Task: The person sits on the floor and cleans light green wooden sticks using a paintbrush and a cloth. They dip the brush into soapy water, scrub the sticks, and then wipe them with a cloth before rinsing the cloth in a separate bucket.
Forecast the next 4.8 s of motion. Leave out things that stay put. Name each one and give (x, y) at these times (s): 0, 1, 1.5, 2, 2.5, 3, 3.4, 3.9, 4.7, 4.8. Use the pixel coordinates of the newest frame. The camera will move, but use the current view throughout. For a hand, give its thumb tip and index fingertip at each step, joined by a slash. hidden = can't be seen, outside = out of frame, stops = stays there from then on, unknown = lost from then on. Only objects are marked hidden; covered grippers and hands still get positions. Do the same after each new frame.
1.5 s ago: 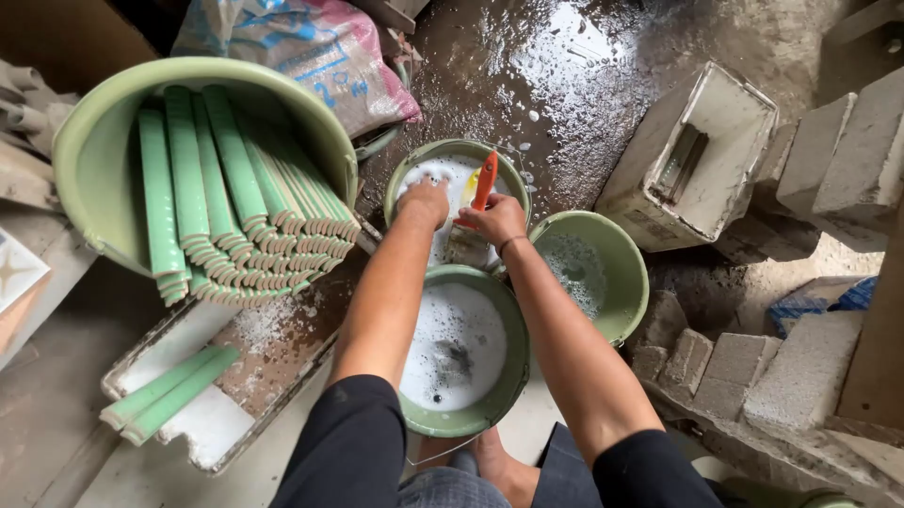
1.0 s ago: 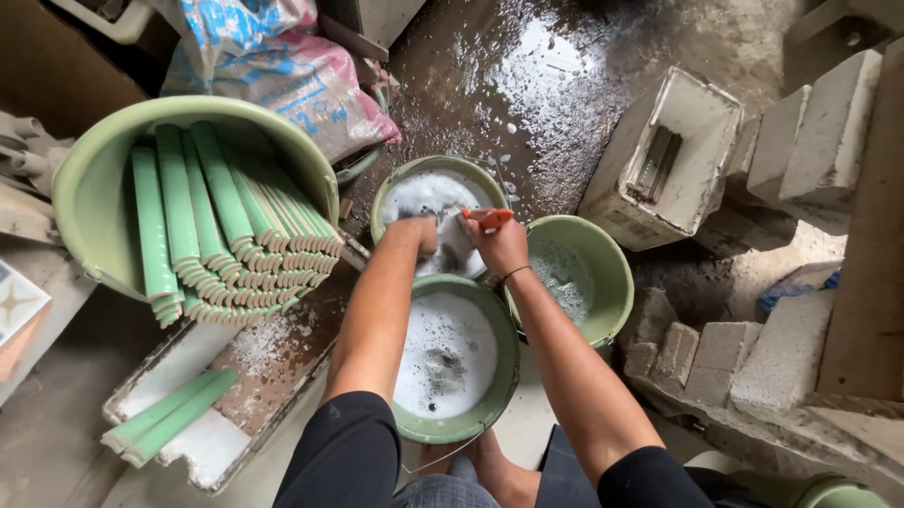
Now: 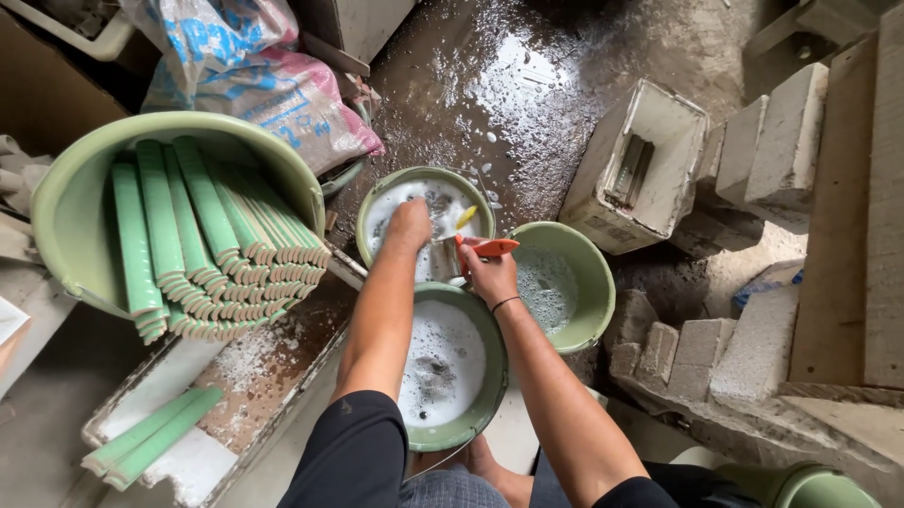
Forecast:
orange-handled paintbrush: (470, 248) (473, 254) (471, 224) (478, 210) (491, 205) (502, 195) (504, 198) (505, 204) (513, 207) (503, 210)
light green stick with tan underside: hidden (419, 188) (421, 207) (417, 212) (422, 234) (435, 226) (437, 230) (434, 229) (430, 219) (425, 217)
left hand: (423, 224)/(424, 217) (422, 221)/(415, 158) (436, 225)/(435, 222) (412, 228)/(422, 216) (435, 238)/(445, 243) (432, 240)/(441, 243) (431, 243)/(446, 249) (426, 245)/(443, 247) (432, 232)/(439, 203) (439, 222)/(437, 187)
right hand: (460, 247)/(467, 241) (461, 250)/(470, 249) (460, 224)/(466, 216) (470, 216)/(471, 206) (480, 189)/(484, 201) (499, 180)/(503, 190) (502, 187)/(507, 197) (506, 191)/(507, 202) (517, 191)/(518, 206) (499, 189)/(502, 205)

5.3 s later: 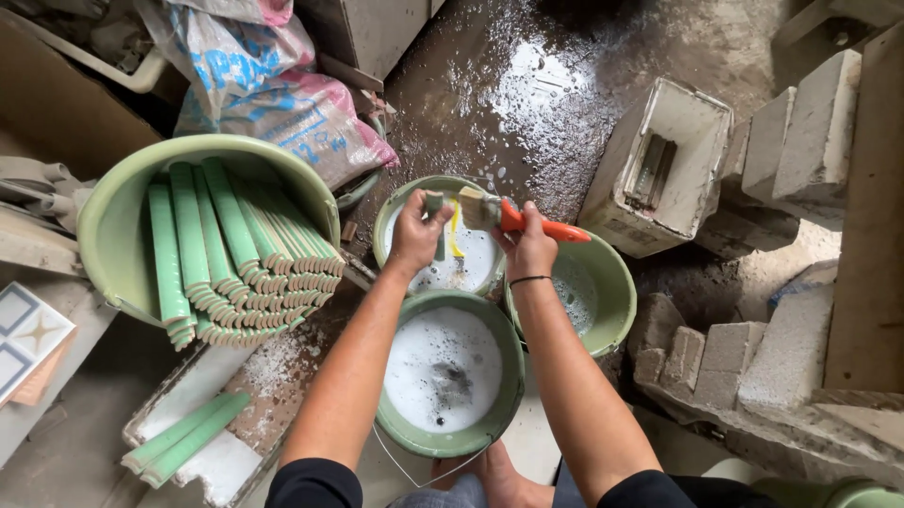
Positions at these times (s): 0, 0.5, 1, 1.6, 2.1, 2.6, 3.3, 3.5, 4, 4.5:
orange-handled paintbrush: (523, 220) (488, 220) (493, 231) (492, 244) (496, 248) (490, 248) (472, 191) (485, 235) (485, 236) (490, 230)
light green stick with tan underside: (436, 224) (436, 219) (428, 213) (415, 206) (405, 204) (402, 209) (431, 223) (405, 208) (409, 210) (426, 215)
left hand: (452, 208)/(442, 201) (414, 188)/(444, 176) (386, 187)/(427, 171) (369, 173)/(403, 161) (355, 179)/(396, 165) (358, 190)/(399, 175) (407, 202)/(421, 181) (365, 188)/(394, 166) (369, 188)/(398, 168) (409, 197)/(430, 172)
right hand: (527, 203)/(530, 217) (487, 201)/(488, 217) (488, 211)/(490, 224) (492, 224)/(489, 237) (492, 227)/(489, 241) (490, 227)/(487, 240) (467, 162)/(461, 181) (485, 214)/(482, 227) (485, 218)/(485, 231) (489, 210)/(486, 225)

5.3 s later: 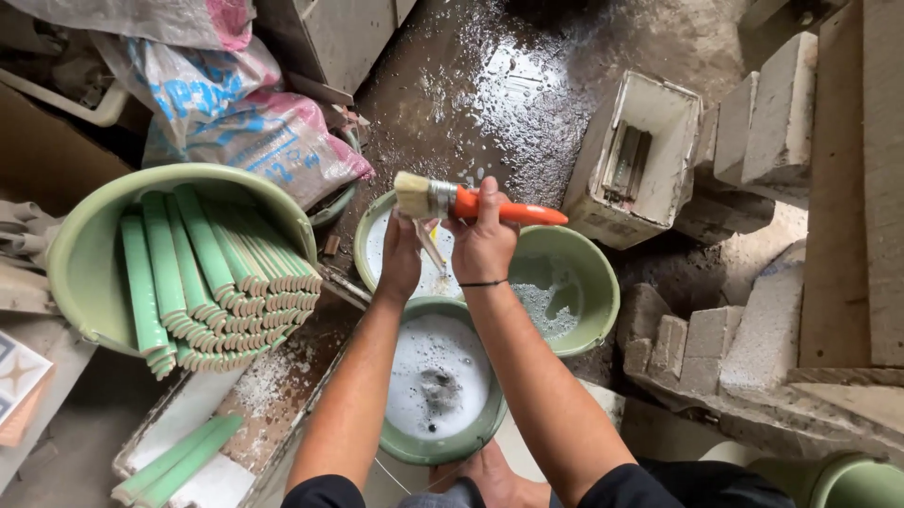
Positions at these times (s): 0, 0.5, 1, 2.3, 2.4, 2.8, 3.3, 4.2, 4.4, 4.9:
orange-handled paintbrush: (477, 206) (473, 225) (479, 256) (528, 251) (525, 243) (522, 234) (522, 254) (505, 241) (507, 244) (502, 250)
light green stick with tan underside: (427, 241) (420, 240) (403, 214) (397, 222) (400, 221) (401, 218) (402, 219) (426, 203) (428, 204) (433, 211)
left hand: (403, 215)/(414, 188) (381, 215)/(409, 194) (330, 197)/(353, 171) (411, 217)/(412, 220) (422, 215)/(420, 217) (421, 214)/(420, 212) (421, 215)/(422, 214) (413, 214)/(444, 196) (423, 215)/(448, 201) (425, 223)/(448, 204)
right hand: (488, 180)/(476, 199) (476, 201)/(472, 218) (471, 236)/(468, 227) (527, 228)/(527, 235) (533, 224)/(531, 230) (519, 210)/(524, 220) (534, 229)/(530, 230) (507, 218)/(502, 228) (516, 222)/(507, 237) (504, 228)/(502, 242)

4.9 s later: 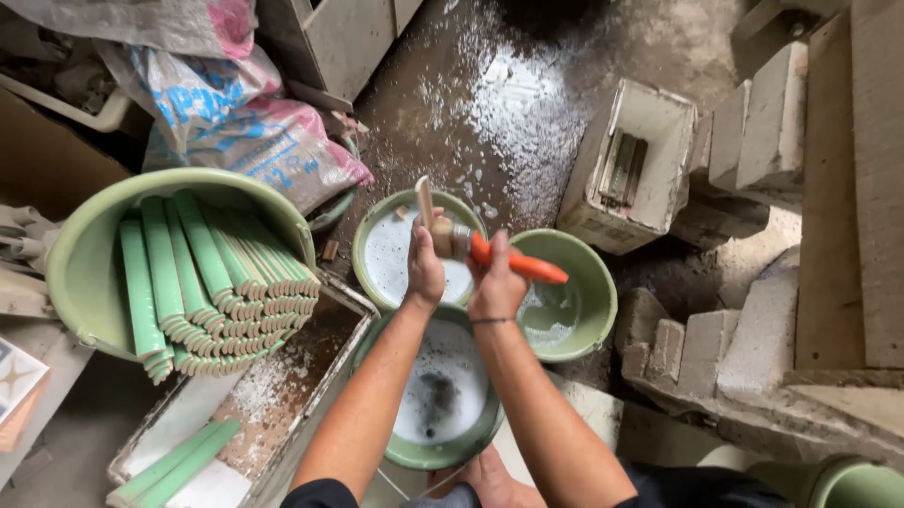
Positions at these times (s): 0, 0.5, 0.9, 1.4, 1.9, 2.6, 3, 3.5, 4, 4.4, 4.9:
orange-handled paintbrush: (497, 254) (498, 252) (487, 265) (490, 267) (489, 263) (505, 231) (505, 240) (495, 263) (492, 293) (509, 282) (501, 274)
light green stick with tan underside: (428, 216) (427, 214) (411, 209) (411, 207) (422, 214) (439, 232) (435, 226) (431, 232) (421, 223) (405, 229) (402, 224)
left hand: (420, 228)/(443, 209) (413, 225)/(445, 209) (397, 218)/(430, 204) (399, 216)/(431, 201) (397, 223)/(436, 200) (421, 246)/(458, 250) (419, 236)/(447, 252) (397, 239)/(439, 224) (419, 224)/(426, 202) (395, 224)/(410, 199) (384, 219)/(408, 208)
right hand: (500, 233)/(498, 246) (500, 228)/(496, 243) (484, 243)/(481, 258) (491, 250)/(492, 264) (488, 243)/(486, 261) (508, 209)/(506, 227) (509, 216)/(506, 233) (498, 240)/(496, 257) (482, 273)/(480, 285) (505, 262)/(502, 277) (498, 253)/(497, 269)

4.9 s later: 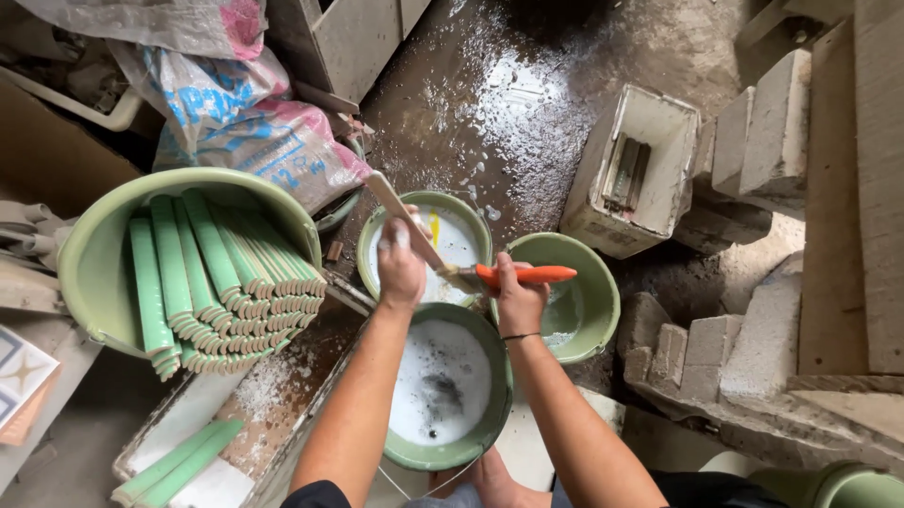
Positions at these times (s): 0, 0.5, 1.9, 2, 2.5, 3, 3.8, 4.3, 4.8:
orange-handled paintbrush: (504, 277) (429, 243) (417, 245) stops
light green stick with tan underside: (408, 224) (379, 244) (431, 350) (434, 353) (425, 365) (424, 379) (415, 388) (411, 372) (423, 365)
wet gray cloth: (441, 394) (441, 394) (443, 347) (445, 353) (437, 339) (448, 345) (440, 364) (433, 377) (445, 349)
left hand: (391, 219)/(414, 208) (381, 242)/(383, 224) (416, 367)/(426, 338) (418, 371)/(426, 350) (422, 390)/(411, 392) (412, 409)/(402, 413) (402, 409)/(393, 413) (404, 400)/(395, 404) (402, 413)/(399, 415)
right hand: (503, 255)/(501, 270) (440, 225)/(458, 205) (442, 360)/(448, 332) (436, 353)/(449, 327) (441, 332)/(440, 328) (447, 345)/(440, 340) (437, 366)/(433, 358) (425, 369)/(424, 363) (439, 342)/(435, 337)

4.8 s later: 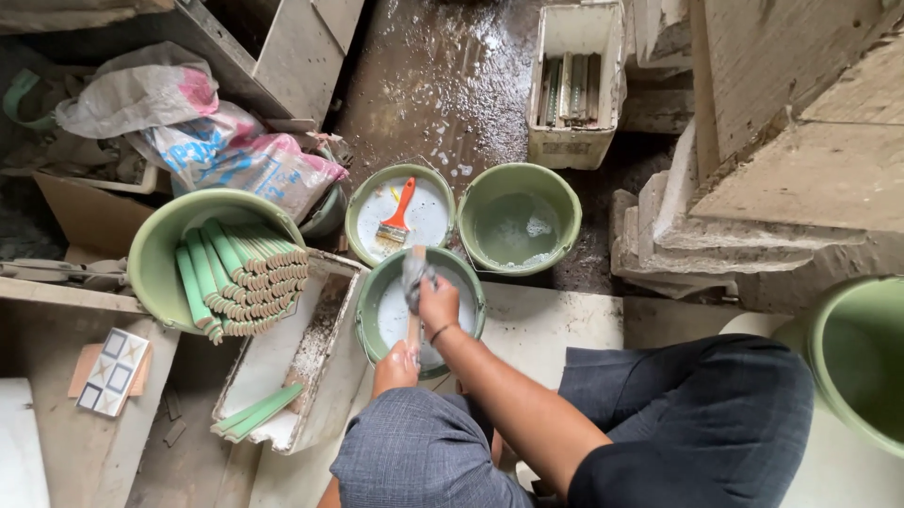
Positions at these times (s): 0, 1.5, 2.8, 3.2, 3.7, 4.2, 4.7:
light green stick with tan underside: (415, 303) (386, 250) (364, 262) (333, 290) (362, 292) (375, 291) (374, 292)
left hand: (405, 343)/(408, 348) (370, 231)/(383, 231) (386, 258)/(390, 259) (329, 282)/(333, 279) (361, 281)/(365, 279) stops
right hand: (416, 279)/(416, 277) (409, 302)/(412, 293) (430, 274)/(435, 281) (458, 259)/(456, 258) (432, 253)/(419, 267) (413, 258)/(401, 271) (420, 248)/(405, 263)

